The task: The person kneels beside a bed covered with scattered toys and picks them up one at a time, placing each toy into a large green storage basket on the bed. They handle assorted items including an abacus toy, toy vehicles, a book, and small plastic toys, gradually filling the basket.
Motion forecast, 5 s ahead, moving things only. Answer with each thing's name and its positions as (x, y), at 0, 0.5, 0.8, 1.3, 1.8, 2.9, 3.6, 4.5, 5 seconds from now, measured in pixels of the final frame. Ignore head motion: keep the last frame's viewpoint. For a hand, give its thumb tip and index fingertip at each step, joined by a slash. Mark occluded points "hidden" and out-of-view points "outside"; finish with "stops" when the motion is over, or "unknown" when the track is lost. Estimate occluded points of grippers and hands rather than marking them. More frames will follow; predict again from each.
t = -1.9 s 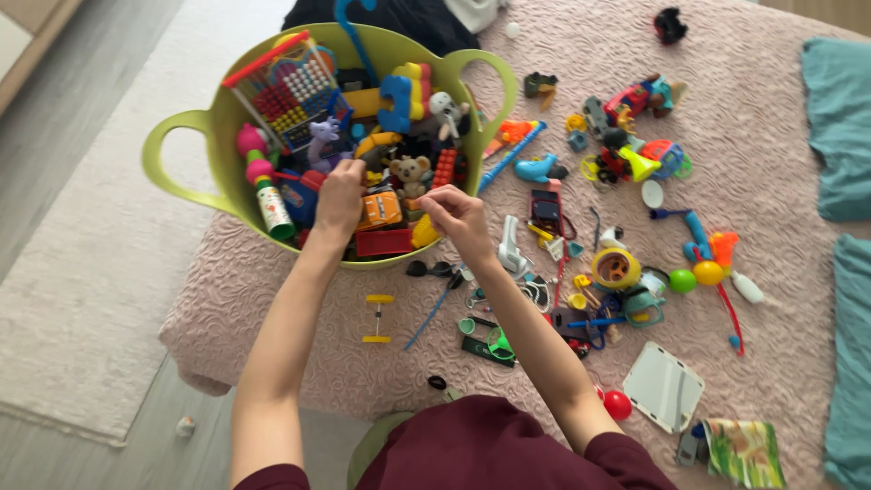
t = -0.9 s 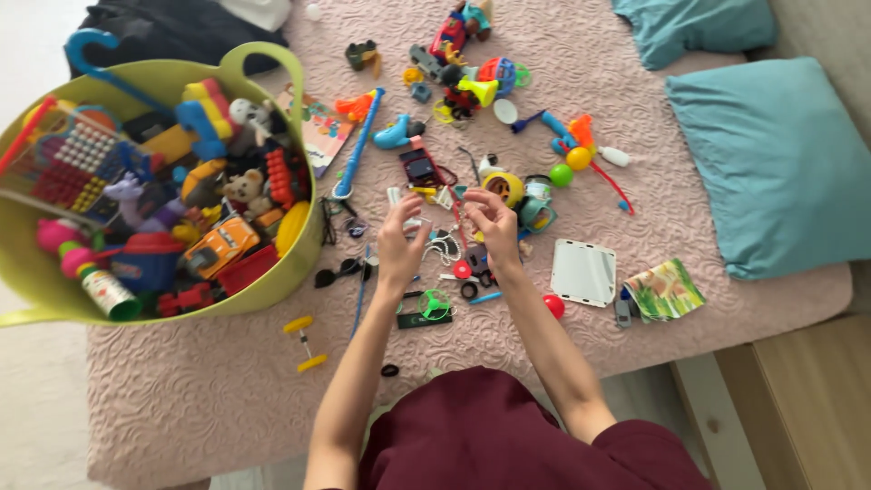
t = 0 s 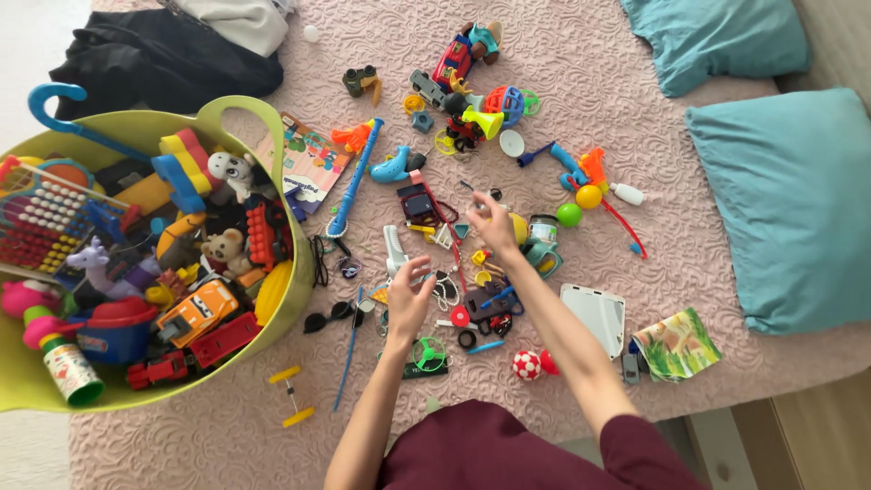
red building-block car with black wheels: (464, 135) (464, 135) (467, 132) (470, 138) (470, 174) (445, 280) (450, 290) (409, 300) (279, 336)
left hand: (433, 277)/(427, 258) (431, 272)/(426, 258) (434, 273)/(429, 260) (435, 280)/(432, 267) (437, 292)/(436, 278) (425, 278)/(421, 266) (431, 308)/(420, 268) (395, 343)/(369, 300) (268, 387)/(217, 361)
right hand: (468, 211)/(472, 192) (472, 163)/(479, 138) (469, 155)/(474, 133) (480, 160)/(478, 145) (475, 206)/(475, 199) (473, 292)/(468, 285) (461, 313)/(473, 271) (427, 323)/(430, 276) (294, 366)/(272, 324)

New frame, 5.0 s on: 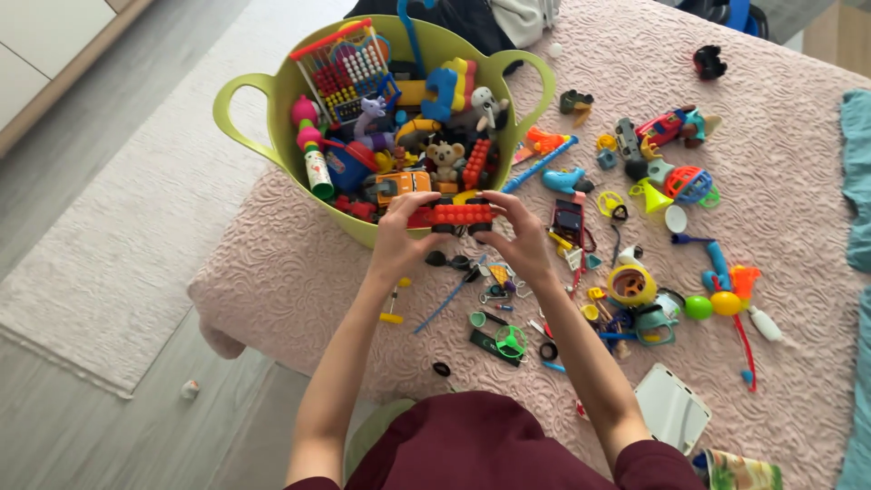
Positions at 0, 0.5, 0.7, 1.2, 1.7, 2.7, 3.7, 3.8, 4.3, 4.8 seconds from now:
red building-block car with black wheels: (463, 214) (415, 149) (410, 148) (400, 154) stops
left hand: (449, 238)/(437, 194) (404, 171)/(391, 131) (397, 165)/(386, 130) (393, 165)/(379, 126) (495, 166)/(495, 131) (599, 265)/(603, 242) (590, 254)/(590, 238) (594, 256)/(595, 240) (606, 266)/(606, 250) (597, 271)/(597, 255)
right hand: (475, 235)/(486, 192) (433, 165)/(430, 124) (426, 161)/(422, 120) (424, 165)/(421, 113) (517, 164)/(526, 131) (617, 243)/(628, 226) (642, 200)/(650, 194) (652, 203)/(665, 194) (654, 216)/(666, 209) (646, 220)/(643, 213)

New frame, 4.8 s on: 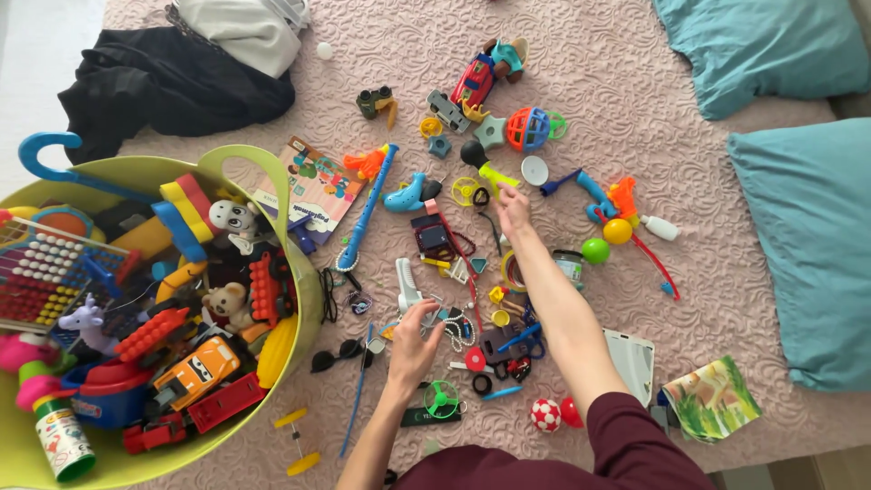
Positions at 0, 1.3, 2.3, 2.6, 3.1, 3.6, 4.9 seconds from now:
yellow toy horn with black bulb: (489, 170) (457, 442) (292, 467) (208, 449) (143, 324) (125, 266) hidden
left hand: (443, 325)/(436, 306) (407, 475)/(387, 427) outside outside (30, 357)/outside (36, 270)/(14, 240) (164, 278)/(114, 239)
right hand: (500, 189)/(496, 181) outside/(532, 414) outside/(330, 444) outside/(229, 439) (131, 414)/(168, 345) (97, 342)/(133, 290) (243, 371)/(224, 339)

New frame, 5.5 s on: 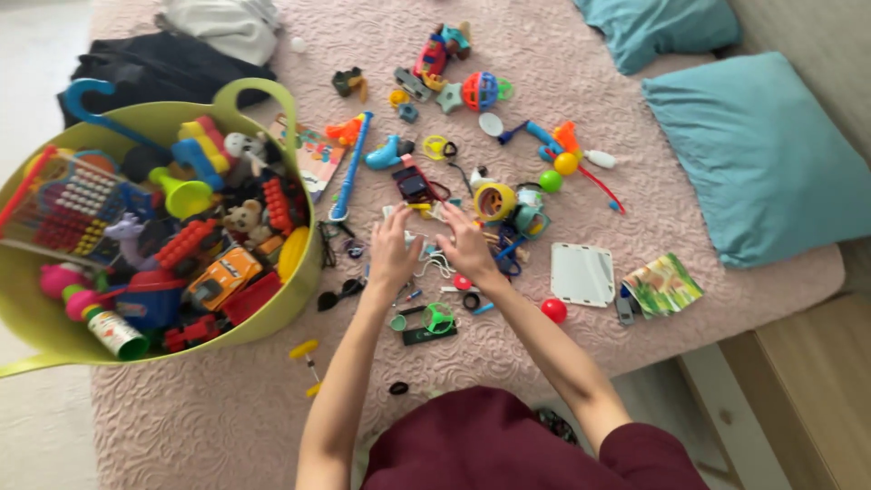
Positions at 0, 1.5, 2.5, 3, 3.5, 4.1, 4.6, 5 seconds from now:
small blue triangular block: (461, 208) (461, 208) (457, 217) hidden hidden hidden (424, 200) (431, 172)
left hand: (419, 237)/(408, 209) (439, 259)/(432, 246) (419, 258)/(412, 246) (401, 261)/(395, 250) (397, 257)/(391, 246) (397, 236)/(389, 222) (411, 190)/(401, 161) (417, 197)/(408, 166)
right hand: (437, 235)/(440, 206) (483, 196)/(481, 172) (459, 220)/(460, 212) (443, 194)/(449, 186) (411, 150)/(419, 152) (414, 152)/(411, 156) (415, 184)/(404, 186) (450, 162)/(434, 164)

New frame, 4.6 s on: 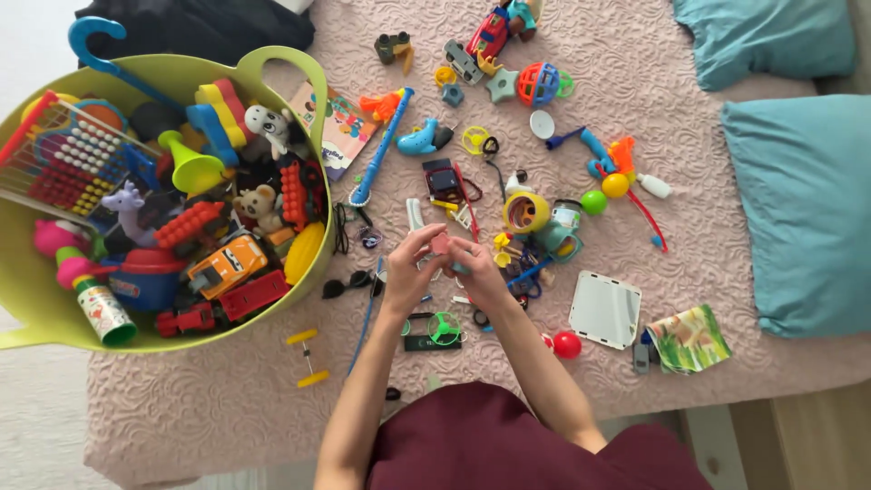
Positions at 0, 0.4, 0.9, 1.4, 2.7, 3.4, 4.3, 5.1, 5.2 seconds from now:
small blue triangular block: (460, 267) (476, 254) (469, 265) (480, 264) (263, 269) (271, 275) (281, 269) stops
small pink pentagon block: (440, 242) (446, 262) (444, 275) (439, 282) (292, 342) (291, 352) (248, 261) (275, 231) (274, 235)
left hand: (447, 256)/(441, 221) (453, 276)/(449, 241) (452, 289)/(447, 253) (448, 295)/(442, 262) (315, 348)/(285, 322) (315, 358)/(288, 330) (258, 262)/(247, 248) (277, 227)/(263, 227) (276, 225)/(267, 228)
right hand: (452, 244)/(438, 242) (500, 244)/(480, 240) (468, 279)/(481, 251) (473, 282)/(490, 248) (276, 283)/(237, 265) (281, 288)/(251, 279) (388, 278)/(387, 260) (565, 284)/(569, 274) (563, 286)/(566, 276)

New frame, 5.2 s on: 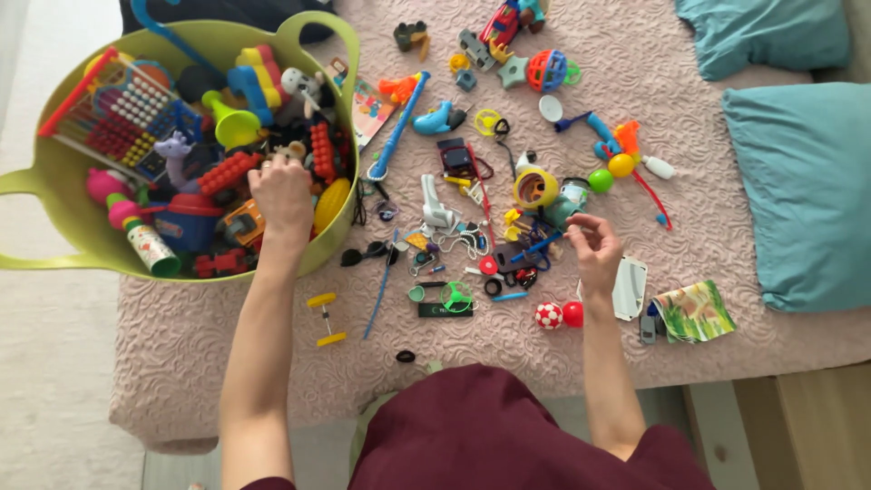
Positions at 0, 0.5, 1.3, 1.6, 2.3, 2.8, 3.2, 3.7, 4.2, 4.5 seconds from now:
small yellow round block: (512, 233) (512, 233) (486, 220) (491, 236) (463, 243) (284, 179) (270, 170) (272, 169) (275, 159) (275, 159)
left hand: (303, 167)/(294, 169) (341, 187)/(342, 172) (446, 254)/(439, 221) (487, 262)/(479, 219) (466, 259)/(456, 227) (298, 191)/(277, 167) (277, 182)/(264, 160) (267, 178)/(265, 156) (374, 210)/(360, 180) (398, 216)/(387, 189)
right hand: (573, 224)/(576, 215) (511, 258)/(511, 244) (510, 230)/(499, 226) (504, 246)/(504, 235) (483, 254)/(484, 239) (475, 269)/(472, 262) (470, 271)/(468, 264) (486, 261)/(484, 254) (464, 210)/(462, 193) (460, 204)/(461, 183)

